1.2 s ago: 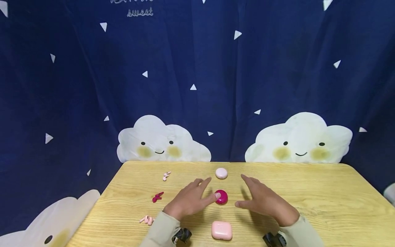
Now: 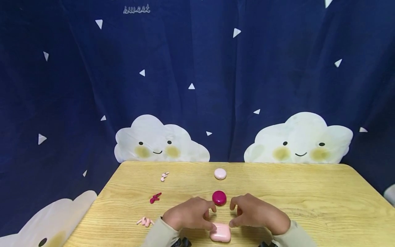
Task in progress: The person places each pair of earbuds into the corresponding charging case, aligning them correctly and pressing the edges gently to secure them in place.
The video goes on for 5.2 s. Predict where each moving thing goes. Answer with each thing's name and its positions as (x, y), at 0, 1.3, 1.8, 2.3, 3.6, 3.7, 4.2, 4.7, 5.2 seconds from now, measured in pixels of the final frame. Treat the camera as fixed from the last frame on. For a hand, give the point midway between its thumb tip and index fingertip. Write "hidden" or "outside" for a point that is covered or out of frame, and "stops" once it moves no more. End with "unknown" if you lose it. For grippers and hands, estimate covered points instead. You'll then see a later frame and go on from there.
pink rectangular charging case: (220, 233) (220, 231) (220, 231) (220, 231) (220, 232) (220, 231) (221, 228) (221, 221) (221, 217)
left hand: (216, 222) (219, 232) (219, 234) (219, 234) (218, 234) (218, 234) (219, 231) (220, 220) (221, 215)
right hand: (233, 219) (227, 233) (226, 235) (227, 235) (227, 234) (228, 235) (229, 231) (227, 224) (226, 220)

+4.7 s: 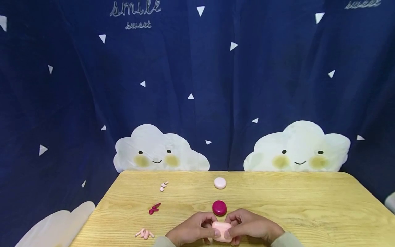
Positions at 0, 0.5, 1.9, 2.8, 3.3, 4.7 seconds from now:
pink rectangular charging case: (222, 231) (222, 227) (220, 217) stops
left hand: (220, 230) (221, 224) (219, 214) stops
right hand: (228, 234) (226, 229) (227, 215) (229, 211) (227, 213) (227, 214)

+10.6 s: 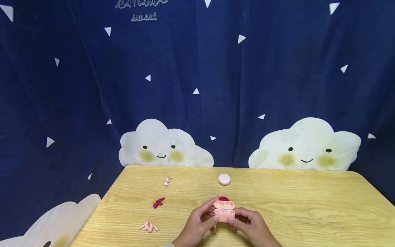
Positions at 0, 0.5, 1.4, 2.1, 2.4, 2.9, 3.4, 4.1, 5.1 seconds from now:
left hand: (220, 206) (220, 204) (201, 194) (181, 205) (169, 211) (153, 217) (149, 224) (149, 225) (147, 220)

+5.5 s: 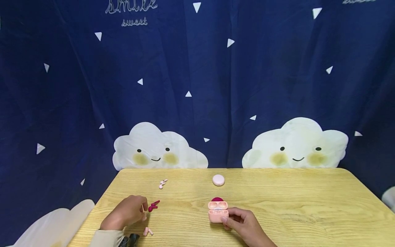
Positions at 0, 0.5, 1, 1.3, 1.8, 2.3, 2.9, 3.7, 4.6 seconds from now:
peach pink earbud: (144, 215) (157, 203) (167, 195) (176, 194) (181, 195) (186, 196) (195, 196) (205, 203) (208, 205)
left hand: (147, 214) (161, 203) (171, 197) (180, 196) (184, 197) (189, 197) (197, 198) (208, 205) (212, 206)

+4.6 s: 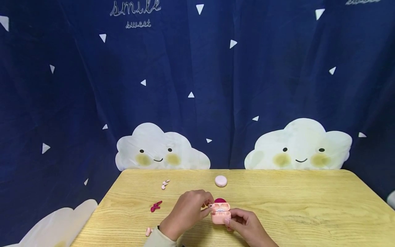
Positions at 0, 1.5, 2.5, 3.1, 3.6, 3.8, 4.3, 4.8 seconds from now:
peach pink earbud: (210, 205) (213, 211) (215, 213) stops

